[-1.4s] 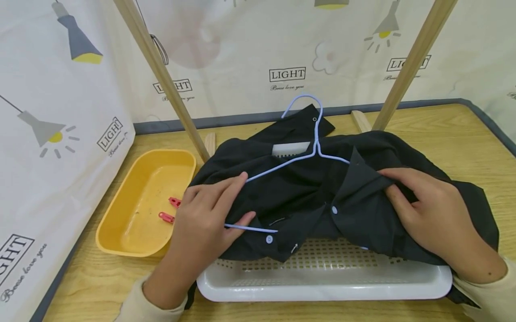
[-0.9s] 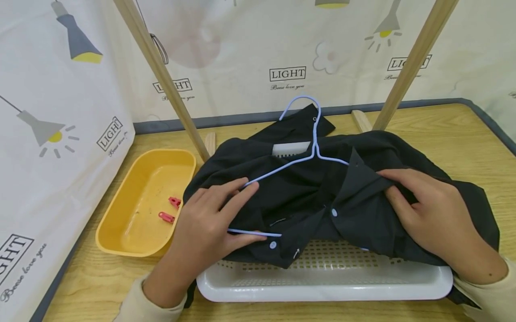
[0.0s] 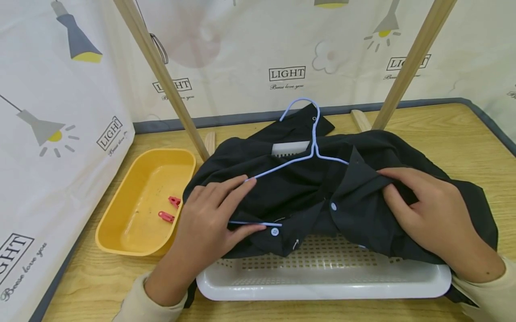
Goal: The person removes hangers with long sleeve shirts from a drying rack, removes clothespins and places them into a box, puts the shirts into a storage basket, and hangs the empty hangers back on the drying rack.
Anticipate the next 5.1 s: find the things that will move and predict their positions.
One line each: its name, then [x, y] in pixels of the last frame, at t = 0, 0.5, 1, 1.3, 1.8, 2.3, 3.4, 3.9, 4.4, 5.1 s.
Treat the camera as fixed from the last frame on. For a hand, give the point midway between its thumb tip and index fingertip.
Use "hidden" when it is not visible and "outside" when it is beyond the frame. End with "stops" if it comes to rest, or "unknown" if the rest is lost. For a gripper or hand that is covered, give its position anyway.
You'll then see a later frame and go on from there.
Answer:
light blue wire hanger: [308, 184] [307, 182] [308, 183] [305, 187] [304, 185] [304, 183] [301, 182] [299, 184] stops

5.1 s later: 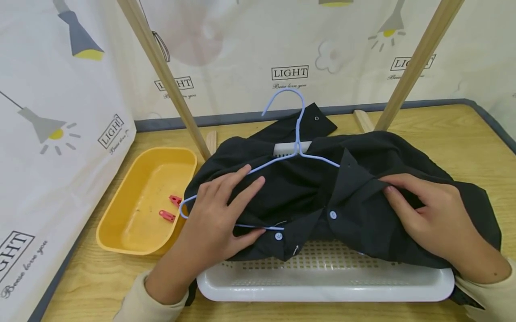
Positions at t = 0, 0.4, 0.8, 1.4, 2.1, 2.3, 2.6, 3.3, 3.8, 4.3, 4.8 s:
light blue wire hanger: [298, 185] [294, 188] [292, 188] [292, 189] [289, 191] [288, 190] [285, 189] [262, 183] [252, 181] [241, 167] [245, 167]
left hand: [263, 205] [266, 209] [267, 209] [266, 207] [266, 209] [265, 208] [260, 206] [237, 195] [226, 191] [220, 182] [221, 183]
right hand: [376, 186] [372, 189] [371, 190] [378, 190] [369, 196] [372, 195] [372, 195] [373, 194] [375, 200] [373, 212] [373, 212]

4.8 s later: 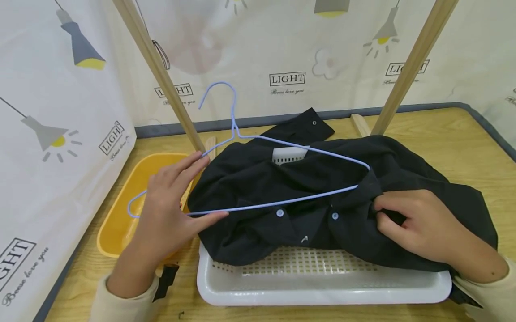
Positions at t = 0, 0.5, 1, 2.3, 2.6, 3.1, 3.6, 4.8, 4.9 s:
light blue wire hanger: [244, 172] [253, 175] [272, 189] [283, 190] [291, 186] [302, 175] [316, 159] [426, 20] [455, 3]
left hand: [221, 188] [229, 193] [246, 204] [254, 208] [255, 207] [251, 201] stops
right hand: [371, 215] [370, 206] [371, 196] [388, 195] [402, 189] [415, 178] [424, 171] outside outside

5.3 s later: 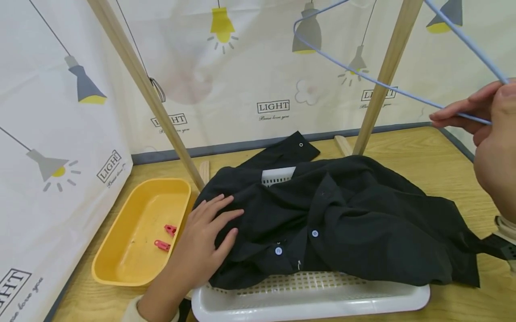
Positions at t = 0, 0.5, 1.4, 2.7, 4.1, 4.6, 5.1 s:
light blue wire hanger: [399, 38] [390, 64] [365, 63] stops
right hand: [472, 95] [465, 109] [443, 140] [375, 198] unknown

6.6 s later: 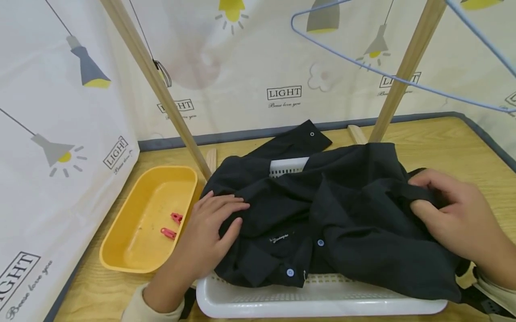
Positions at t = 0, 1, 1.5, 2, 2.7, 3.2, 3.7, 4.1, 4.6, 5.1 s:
right hand: [401, 194] [366, 237] [360, 242] [357, 248] [360, 222] [359, 199] [372, 199] [376, 200] [365, 224] [358, 237]

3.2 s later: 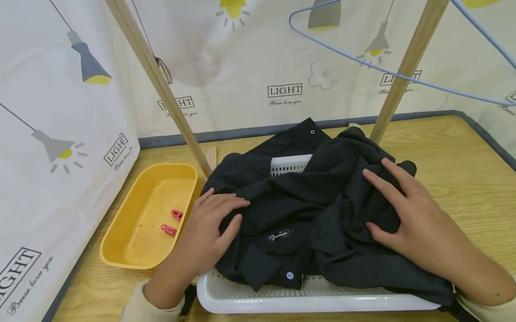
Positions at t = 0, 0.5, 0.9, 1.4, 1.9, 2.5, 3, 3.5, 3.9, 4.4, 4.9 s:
right hand: [360, 197] [372, 196] [376, 198] [365, 222] [358, 234] [356, 241] [362, 234] [365, 227] [364, 209] [372, 202] [383, 200]

